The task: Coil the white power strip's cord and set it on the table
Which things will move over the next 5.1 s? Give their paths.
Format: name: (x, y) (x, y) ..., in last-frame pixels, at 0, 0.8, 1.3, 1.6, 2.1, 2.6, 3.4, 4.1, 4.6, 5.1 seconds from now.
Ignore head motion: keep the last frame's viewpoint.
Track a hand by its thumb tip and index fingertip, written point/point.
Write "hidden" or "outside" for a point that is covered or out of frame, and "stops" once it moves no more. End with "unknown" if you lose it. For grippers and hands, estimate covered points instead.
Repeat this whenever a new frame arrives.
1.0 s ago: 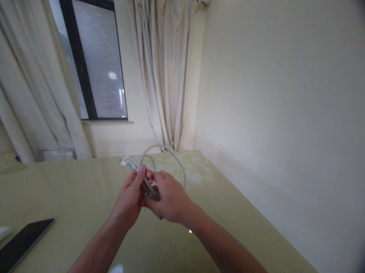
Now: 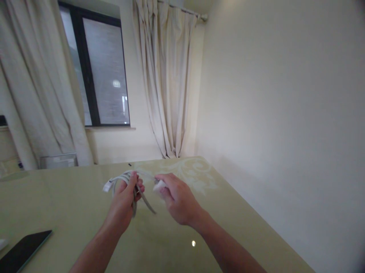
white power strip with cord: (160, 187) (225, 158) (200, 160) (185, 170) (181, 172) (183, 161) (174, 168) (175, 170) (212, 153) (196, 162)
left hand: (141, 170)/(140, 179) (99, 170)/(107, 178) (132, 172)/(137, 173) (138, 173)/(143, 172) (142, 173)/(142, 165) (157, 180)/(157, 184) (164, 167)/(163, 163) (172, 178)/(173, 168) (142, 171)/(145, 166) (135, 165)/(134, 176)
right hand: (162, 186)/(155, 178) (231, 149)/(231, 148) (202, 151)/(206, 147) (185, 159)/(187, 152) (172, 176)/(179, 155) (183, 157)/(189, 151) (149, 203)/(162, 160) (180, 168)/(171, 156) (215, 151)/(208, 143) (214, 148)/(205, 149)

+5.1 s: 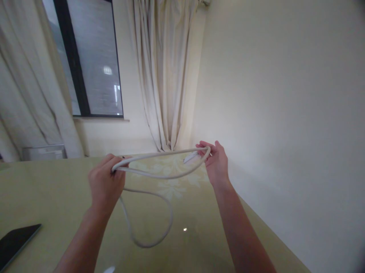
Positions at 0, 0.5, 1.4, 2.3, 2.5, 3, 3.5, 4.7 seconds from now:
white power strip with cord: (193, 157) (188, 158) (176, 154) (145, 172) (133, 172) (149, 150) (155, 147) (216, 128)
left hand: (130, 159)/(129, 170) (142, 183)/(139, 183) (120, 163)/(120, 170) (169, 166)/(177, 166) (159, 158)/(163, 160) (166, 166)/(169, 167) (173, 171)/(178, 174) (140, 179)/(137, 184)
right hand: (212, 143)/(202, 144) (197, 162)/(188, 148) (197, 161)/(184, 149) (171, 166)/(175, 157) (163, 171)/(166, 162) (187, 155)/(196, 150) (165, 166)/(171, 156) (218, 141)/(213, 148)

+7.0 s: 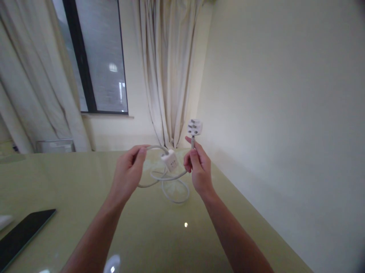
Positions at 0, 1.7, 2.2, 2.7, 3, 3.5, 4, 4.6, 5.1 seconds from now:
white power strip with cord: (170, 161) (159, 147) (150, 149) (163, 149) (168, 160) (163, 174) (155, 169) (171, 173) (175, 157)
left hand: (153, 150)/(157, 153) (114, 136)/(107, 137) (111, 139)/(101, 139) (118, 141)/(108, 140) (135, 144)/(124, 143) (145, 152)/(145, 149) (149, 156)/(149, 149) (160, 155)/(160, 147) (163, 159)/(162, 146)
right hand: (192, 148)/(186, 138) (155, 190)/(162, 169) (165, 153)/(167, 141) (168, 144)/(171, 139) (179, 168)/(176, 166) (144, 208)/(148, 188) (147, 173)/(154, 181) (166, 161)/(165, 158) (179, 150)/(177, 150)

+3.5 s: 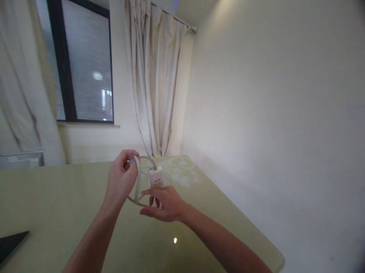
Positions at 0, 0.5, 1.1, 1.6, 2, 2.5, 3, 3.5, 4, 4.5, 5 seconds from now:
white power strip with cord: (155, 178) (148, 175) (163, 177) (166, 163) (165, 163) (157, 166) (159, 162) (166, 155) (169, 143) (165, 162) (165, 156)
left hand: (140, 159)/(139, 157) (143, 162)/(142, 157) (153, 161)/(153, 154) (156, 164)/(154, 154) (158, 168)/(156, 154) (151, 159)/(150, 152) (153, 159)/(151, 163) (164, 172)/(158, 161) (164, 166)/(164, 171) (156, 159)/(152, 173) (171, 168)/(170, 172)
right hand: (138, 212)/(140, 195) (140, 179)/(147, 185) (158, 167)/(157, 165) (169, 156)/(168, 156) (173, 156)/(171, 156) (148, 174)/(156, 150) (164, 166)/(153, 161) (170, 166)/(162, 168) (170, 168)/(161, 171) (170, 165)/(163, 153) (171, 154)/(170, 155)

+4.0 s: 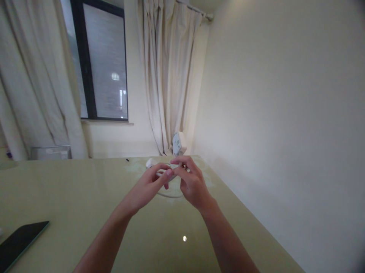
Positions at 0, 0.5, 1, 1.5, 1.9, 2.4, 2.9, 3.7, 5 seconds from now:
white power strip with cord: (179, 143) (174, 164) (174, 158) (177, 150) (175, 172) (187, 127) (132, 143) (87, 180) (187, 143)
left hand: (173, 170)/(173, 174) (164, 161)/(160, 177) (181, 174)/(180, 177) (187, 188)/(181, 194) (173, 170)/(166, 177) (168, 119)/(163, 130) unknown
right hand: (180, 172)/(170, 175) (180, 168)/(172, 155) (182, 156)/(180, 157) (178, 162)/(179, 159) (176, 186)/(173, 170) (185, 157)/(188, 127) (165, 177)/(170, 182) (218, 162)/(214, 160) (176, 146)/(186, 135)

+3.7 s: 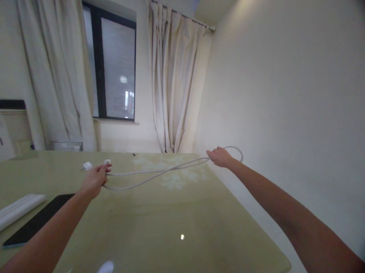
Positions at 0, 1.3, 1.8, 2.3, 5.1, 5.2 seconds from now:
white power strip with cord: (107, 164) (185, 140) (230, 106) (215, 113) (220, 136) (210, 137)
left hand: (111, 163)/(115, 166) (145, 166)/(150, 160) (112, 160)/(112, 158) (137, 150)/(140, 142) (134, 171)/(125, 177) (137, 163)/(131, 170)
right hand: (212, 157)/(209, 156) (176, 141)/(185, 133) (231, 115)/(233, 112) (213, 115)/(209, 123) (218, 147)/(219, 152) (211, 148)/(210, 152)

